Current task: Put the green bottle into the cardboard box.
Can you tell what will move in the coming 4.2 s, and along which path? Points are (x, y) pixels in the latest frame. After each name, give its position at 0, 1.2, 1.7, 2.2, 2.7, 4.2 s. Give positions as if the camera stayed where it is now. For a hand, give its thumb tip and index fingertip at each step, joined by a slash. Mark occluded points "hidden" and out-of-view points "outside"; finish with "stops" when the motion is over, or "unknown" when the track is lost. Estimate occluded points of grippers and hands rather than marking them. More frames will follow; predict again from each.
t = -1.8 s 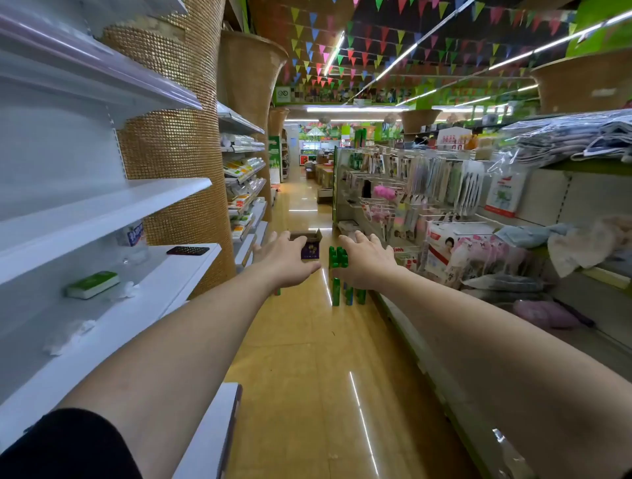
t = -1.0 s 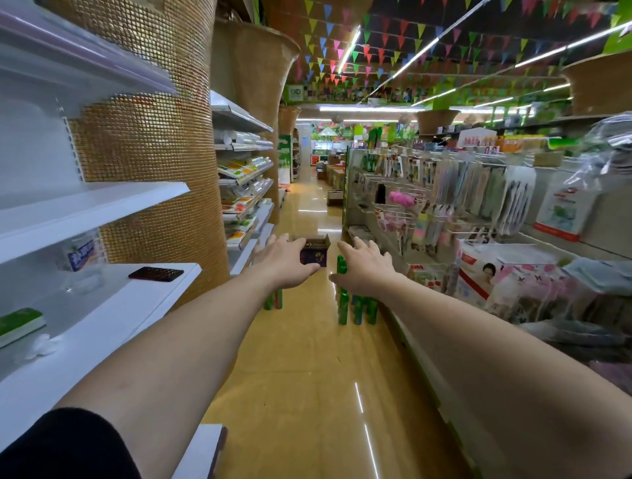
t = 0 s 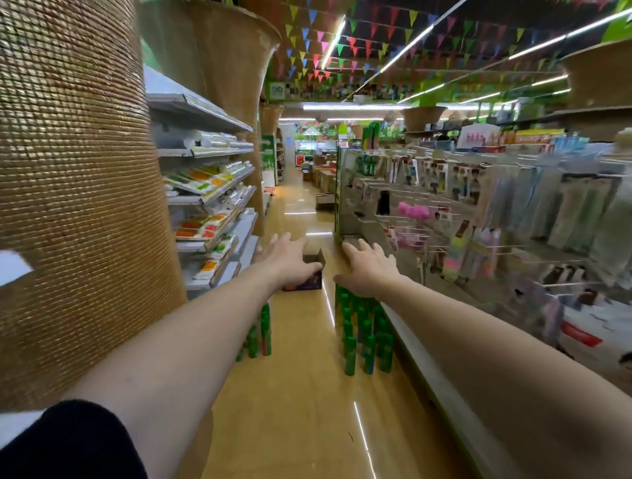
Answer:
left hand: (324, 263)/(305, 235) (322, 201)/(312, 191) (303, 190)/(296, 183) (299, 189)/(294, 183) (308, 179)/(303, 174) (361, 226)/(366, 226)
right hand: (334, 277)/(343, 243) (325, 206)/(329, 193) (307, 196)/(312, 185) (302, 191)/(306, 183) (310, 182)/(313, 175) (359, 232)/(370, 233)

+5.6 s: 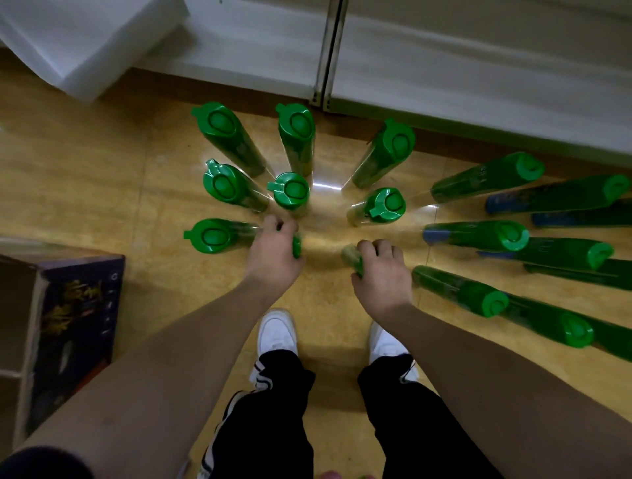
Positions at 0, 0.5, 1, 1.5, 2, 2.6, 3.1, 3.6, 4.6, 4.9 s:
green bottle with yellow base: (294, 245) (285, 260) hidden hidden hidden hidden outside outside outside outside
green spray bottle: (355, 260) (370, 270) hidden hidden hidden hidden outside outside outside outside
left hand: (299, 259)/(294, 232) (293, 288)/(283, 247) unknown
right hand: (360, 276)/(362, 250) (382, 296)/(380, 259) unknown

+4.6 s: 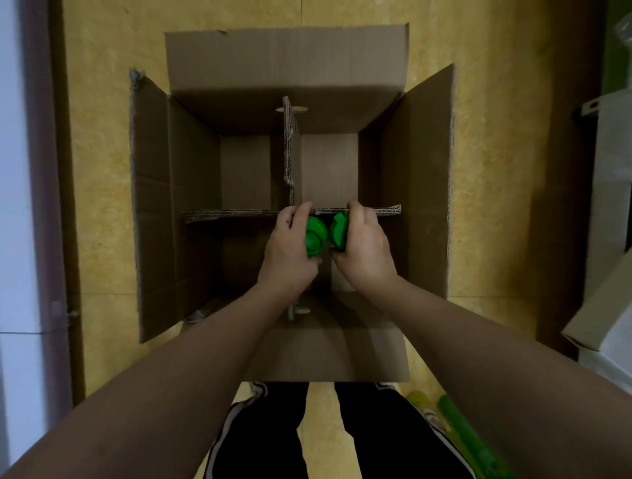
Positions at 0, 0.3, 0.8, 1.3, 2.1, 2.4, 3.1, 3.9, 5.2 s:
left hand: (319, 258)/(307, 201) (312, 258)/(302, 181) unknown
right hand: (335, 252)/(351, 200) (336, 255)/(366, 182) unknown

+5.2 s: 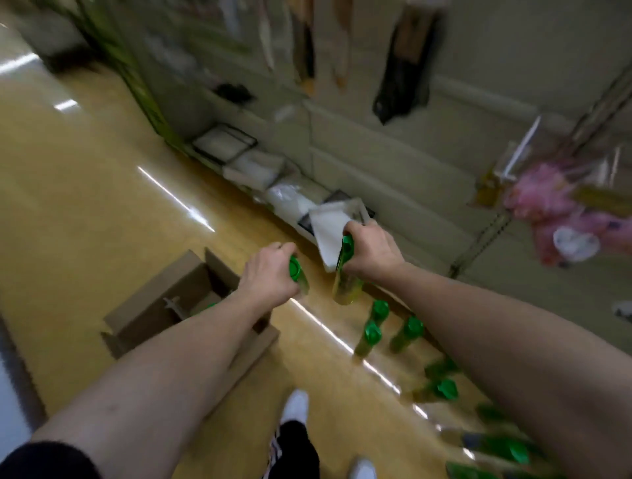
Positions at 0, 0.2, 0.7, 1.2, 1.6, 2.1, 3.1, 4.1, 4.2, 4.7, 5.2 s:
green spray bottle: (297, 276) (227, 238) (1, 163) (62, 209) (138, 250) (187, 304) (212, 332) (211, 332) (208, 329) stops
green bottle with yellow base: (347, 270) (294, 225) (97, 147) (132, 195) (178, 232) (209, 278) (229, 296) stops
left hand: (304, 288)/(299, 253) (235, 244)/(228, 204) (23, 153)/(5, 106) (75, 198)/(59, 171) (144, 247)/(131, 232) (195, 309)/(188, 297) (218, 352)/(219, 336) (216, 344)/(215, 327) (211, 339)/(212, 327) (161, 280)/(142, 271) (8, 117)/outside
right hand: (345, 268)/(346, 239) (287, 212)/(288, 179) (78, 121)/(71, 79) (115, 182)/(114, 159) (173, 229)/(166, 212) (210, 277)/(207, 264) (219, 298)/(228, 288) (226, 332)/(221, 339) (225, 330)/(221, 337) (178, 268)/(184, 264) (57, 104)/(57, 77)

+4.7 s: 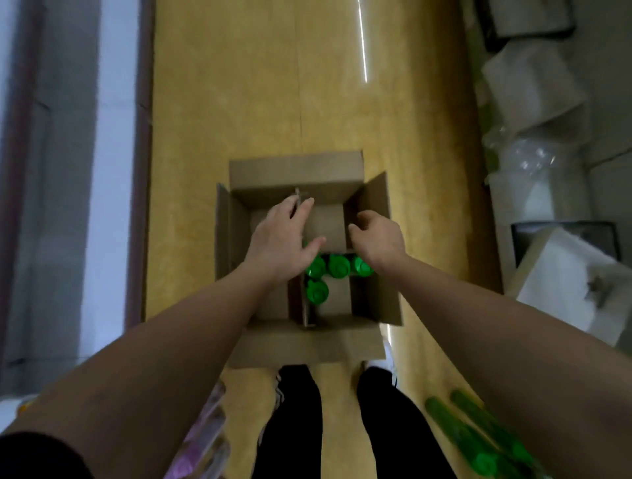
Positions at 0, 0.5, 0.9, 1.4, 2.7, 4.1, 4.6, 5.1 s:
green spray bottle: hidden hidden hidden hidden outside (472, 470) outside hidden

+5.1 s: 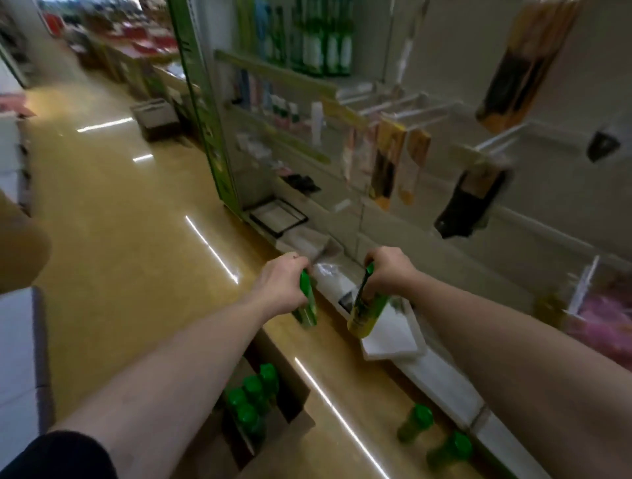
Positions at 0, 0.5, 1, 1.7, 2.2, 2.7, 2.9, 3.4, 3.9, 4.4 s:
green spray bottle: (305, 299) (223, 291) (231, 334) (257, 385) (264, 397) stops
green bottle with yellow base: (367, 304) (269, 289) (260, 323) (271, 366) (274, 380) stops
left hand: (309, 301)/(311, 272) (230, 289)/(230, 259) (236, 337)/(229, 319) (256, 394)/(259, 377) (269, 404)/(261, 389) (265, 409)/(260, 389) (265, 410)/(261, 390) (269, 403)/(259, 387) (241, 348)/(230, 343) (186, 218)/(162, 201)
right hand: (363, 293)/(368, 269) (262, 269)/(271, 254) (255, 318)/(260, 302) (270, 369)/(279, 357) (268, 386)/(277, 372) (267, 388)/(277, 375) (273, 384)/(277, 377) (273, 383)/(277, 376) (252, 339)/(257, 326) (202, 213)/(203, 188)

